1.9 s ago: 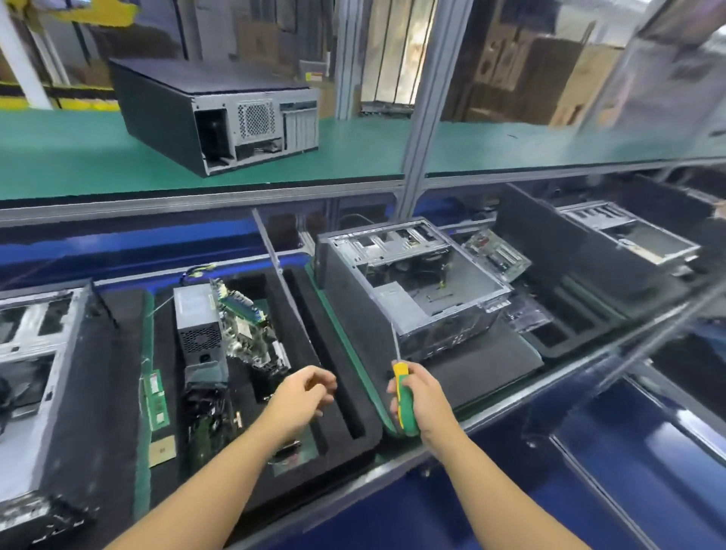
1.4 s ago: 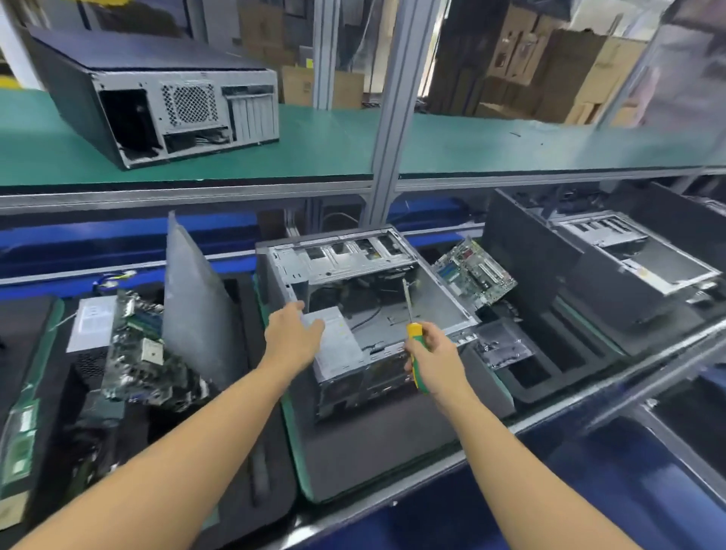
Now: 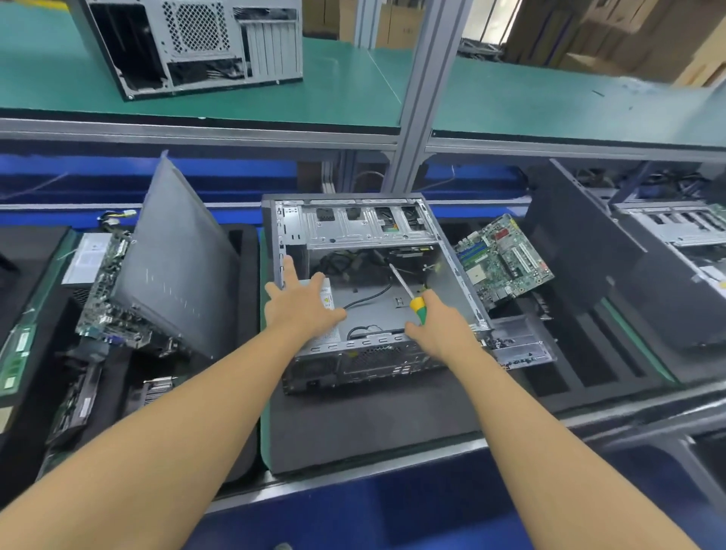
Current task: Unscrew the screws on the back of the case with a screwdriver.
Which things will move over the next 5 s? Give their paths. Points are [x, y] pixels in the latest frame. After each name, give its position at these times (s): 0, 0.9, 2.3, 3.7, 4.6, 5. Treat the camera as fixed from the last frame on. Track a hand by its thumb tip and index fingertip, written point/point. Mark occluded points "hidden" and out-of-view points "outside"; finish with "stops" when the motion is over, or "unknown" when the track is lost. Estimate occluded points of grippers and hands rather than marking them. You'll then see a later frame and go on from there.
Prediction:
green and yellow screwdriver: [416, 303] [386, 398] [366, 432] [363, 428] [358, 433] [361, 434]
left hand: [343, 311]/[324, 276] [340, 366]/[350, 334] [344, 363]/[352, 333] [329, 365]/[341, 315] stops
right hand: [410, 322]/[422, 307] [383, 396]/[376, 390] [363, 434]/[338, 426] [349, 431]/[357, 434] [347, 445]/[351, 447] [364, 446]/[346, 454]

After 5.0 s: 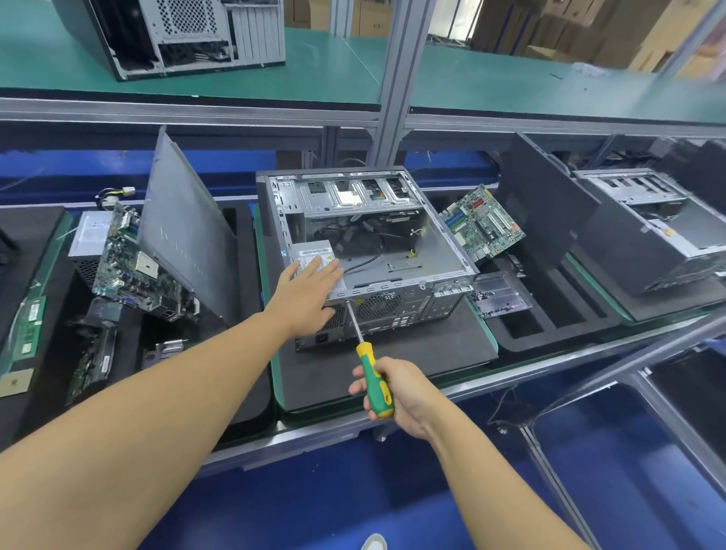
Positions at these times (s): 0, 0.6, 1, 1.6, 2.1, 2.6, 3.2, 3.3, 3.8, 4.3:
left hand: [332, 306]/[341, 263] [332, 305]/[340, 263] [332, 306]/[341, 263] [349, 315]/[336, 321] [376, 348]/[380, 351] [373, 354]/[378, 346] [379, 338]/[379, 348] [386, 340]/[380, 352] [360, 318]/[368, 326] [354, 302]/[355, 306]
right hand: [370, 366]/[355, 375] [359, 367]/[365, 368] [373, 363]/[355, 372] [365, 366]/[366, 366] [390, 365]/[364, 385] [385, 364]/[364, 382] [378, 366]/[366, 375] [370, 364]/[369, 370] [378, 371]/[369, 377] [389, 361]/[380, 370]

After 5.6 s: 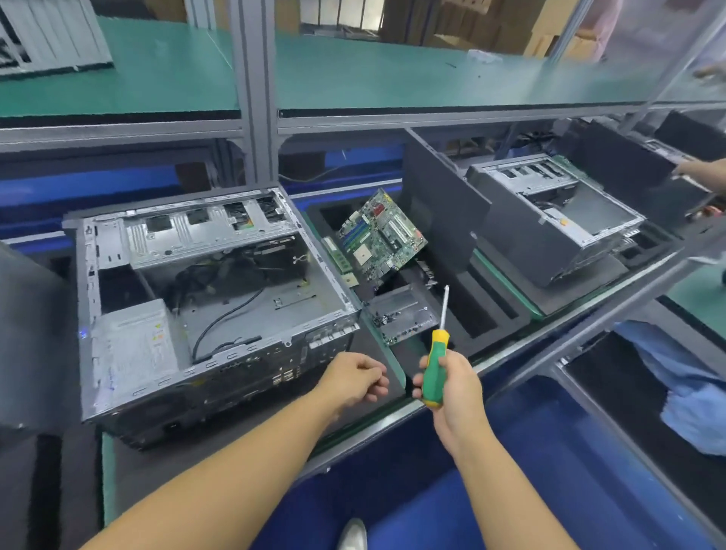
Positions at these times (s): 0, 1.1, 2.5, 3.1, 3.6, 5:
green and yellow screwdriver: [439, 345] [472, 317] [422, 253] [226, 408] [162, 510] [163, 512]
left hand: [374, 372]/[383, 375] [391, 300]/[387, 290] [385, 275]/[392, 271] [164, 365]/[180, 344] [127, 427]/[147, 345] [129, 423]/[153, 343]
right hand: [436, 363]/[428, 359] [468, 320]/[467, 324] [420, 264]/[410, 260] [223, 413]/[204, 412] [158, 525]/[152, 521] [161, 519]/[145, 519]

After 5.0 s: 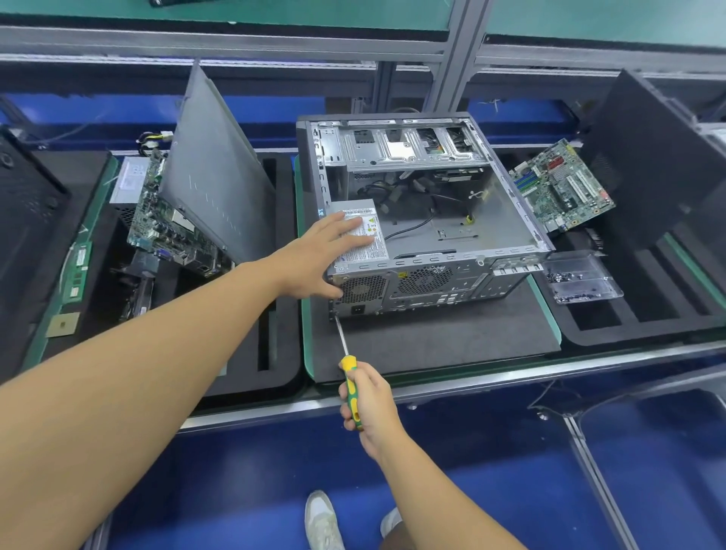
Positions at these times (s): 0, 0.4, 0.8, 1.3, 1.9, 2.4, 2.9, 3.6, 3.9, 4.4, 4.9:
left hand: [341, 293]/[369, 234] [341, 293]/[369, 233] [341, 293]/[369, 234] [340, 291]/[368, 234] [360, 355]/[349, 379] [351, 356]/[357, 371] [351, 373]/[360, 370] [368, 370]/[359, 374] [348, 377]/[347, 363] [347, 377]/[354, 367] [347, 380]/[350, 362]
right hand: [348, 374]/[336, 369] [351, 376]/[337, 371] [347, 377]/[332, 371] [349, 371]/[336, 380] [334, 387]/[342, 376] [361, 391]/[341, 402] [368, 390]/[343, 399] [349, 403]/[354, 398] [364, 391]/[336, 396] stops

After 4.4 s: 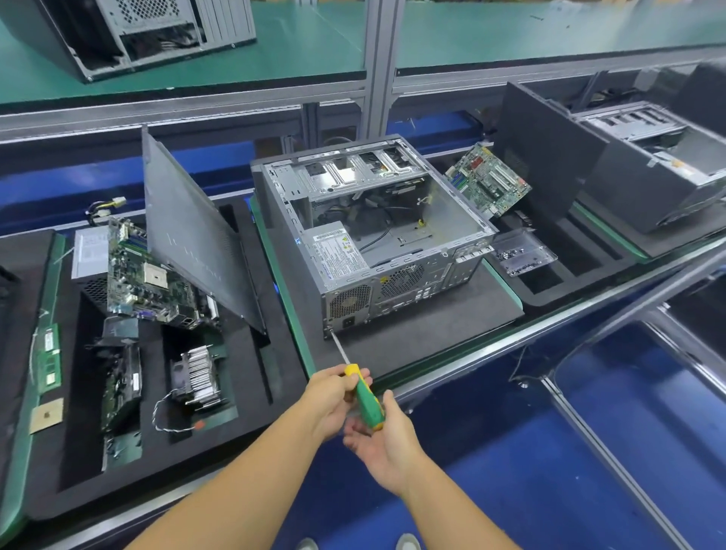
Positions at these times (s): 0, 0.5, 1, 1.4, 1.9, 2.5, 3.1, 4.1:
green and yellow screwdriver: [355, 378] [356, 379] [356, 377] [359, 371] [358, 374] [362, 374] [420, 355] [617, 277]
left hand: [356, 383]/[361, 372] [357, 387]/[354, 370] [360, 379]/[348, 366] [374, 374]/[366, 376] [370, 373]/[364, 370] [340, 329]/[341, 336] [342, 345]/[355, 350] [519, 245]/[522, 246]
right hand: [379, 388]/[350, 399] [377, 388]/[352, 402] [376, 387]/[354, 398] [358, 394]/[367, 387] [365, 394]/[368, 395] [372, 401]/[377, 385] [439, 374]/[440, 376] [624, 288]/[610, 285]

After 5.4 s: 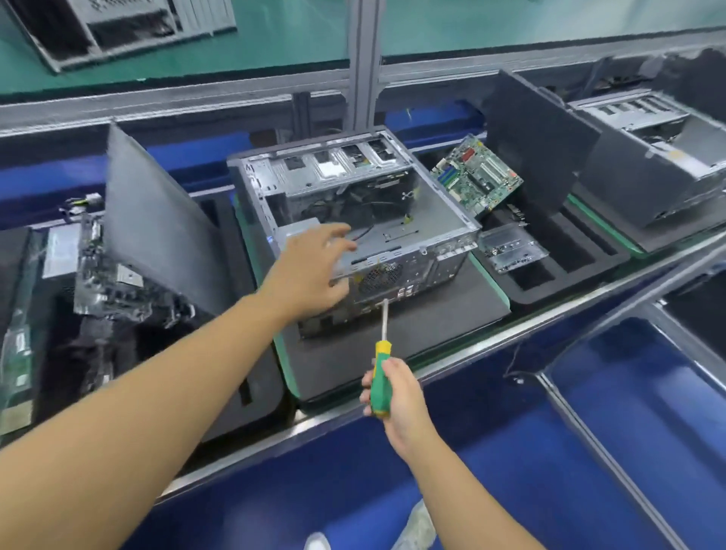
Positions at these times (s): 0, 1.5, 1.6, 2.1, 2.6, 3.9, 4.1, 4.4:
green and yellow screwdriver: [382, 356] [367, 361] [365, 364] [360, 369] [365, 367] [367, 363] stops
left hand: [343, 279]/[353, 244] [323, 305]/[330, 239] stops
right hand: [382, 365]/[373, 368] [368, 370]/[377, 375] [363, 364]/[377, 378] [359, 383]/[359, 391] [373, 376]/[363, 387] [362, 369]/[373, 371] [378, 372]/[371, 381] [367, 368]/[373, 374]

